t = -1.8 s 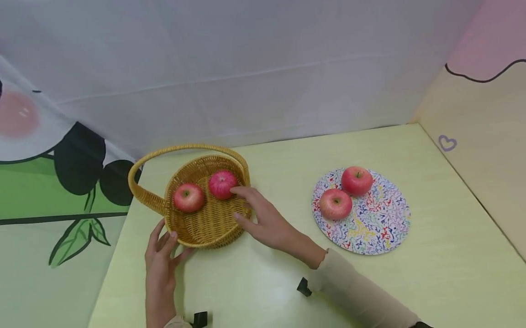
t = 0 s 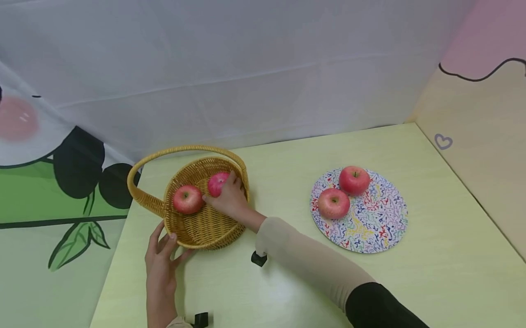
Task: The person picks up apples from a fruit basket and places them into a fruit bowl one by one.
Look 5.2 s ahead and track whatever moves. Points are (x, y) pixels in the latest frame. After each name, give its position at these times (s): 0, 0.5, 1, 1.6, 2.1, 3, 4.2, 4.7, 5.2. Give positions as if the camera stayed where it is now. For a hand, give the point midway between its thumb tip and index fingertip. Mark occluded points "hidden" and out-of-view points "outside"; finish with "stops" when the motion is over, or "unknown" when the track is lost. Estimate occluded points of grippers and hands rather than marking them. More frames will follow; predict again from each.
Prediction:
deep pink-red apple: (219, 184) (219, 184) (219, 184) (217, 184) (213, 186) (216, 196) (249, 206) (267, 194) (293, 180)
right hand: (214, 181) (214, 181) (214, 182) (211, 184) (208, 186) (208, 195) (240, 208) (257, 196) (285, 182)

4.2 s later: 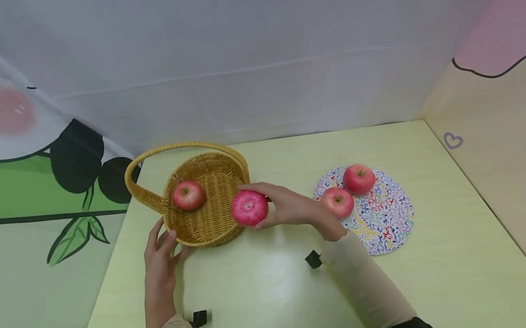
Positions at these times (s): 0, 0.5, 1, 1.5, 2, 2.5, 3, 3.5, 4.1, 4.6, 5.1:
deep pink-red apple: (250, 208) (269, 195) (296, 180) (329, 182) (361, 180) (383, 187) (395, 193) (391, 198) stops
right hand: (240, 208) (259, 196) (287, 181) (319, 182) (350, 183) (377, 191) (389, 198) (384, 202) (381, 199) stops

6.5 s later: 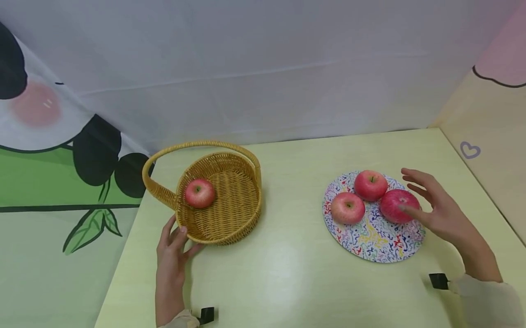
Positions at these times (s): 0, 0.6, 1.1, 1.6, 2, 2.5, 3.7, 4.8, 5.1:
right hand: (392, 191) (360, 193) (335, 194) (306, 197) (283, 199) (262, 201) (217, 193) (195, 192) (193, 193)

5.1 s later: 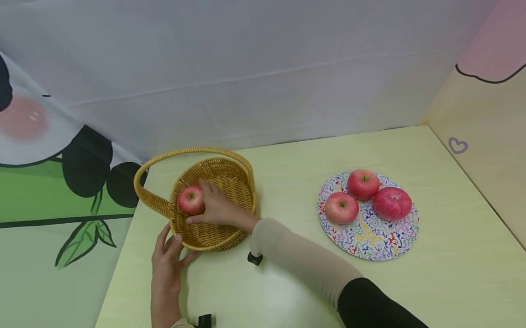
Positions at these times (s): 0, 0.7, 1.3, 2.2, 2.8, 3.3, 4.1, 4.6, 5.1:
red apple with green stem: (193, 200) (192, 199) (192, 200) (193, 199) (198, 195) (206, 191) (226, 199) (252, 197) (283, 190)
right hand: (187, 199) (186, 196) (185, 196) (186, 196) (191, 192) (198, 187) (217, 196) (244, 194) (276, 188)

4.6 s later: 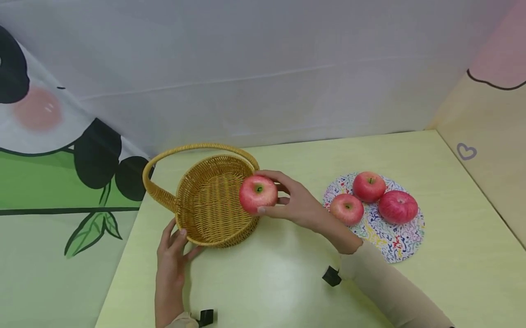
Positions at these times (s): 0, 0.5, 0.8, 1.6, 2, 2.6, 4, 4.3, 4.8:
red apple with green stem: (258, 195) (290, 189) (311, 190) (340, 202) (358, 210) (383, 226) (378, 233) stops
right hand: (250, 191) (282, 187) (303, 188) (334, 199) (353, 209) (378, 226) (373, 229) stops

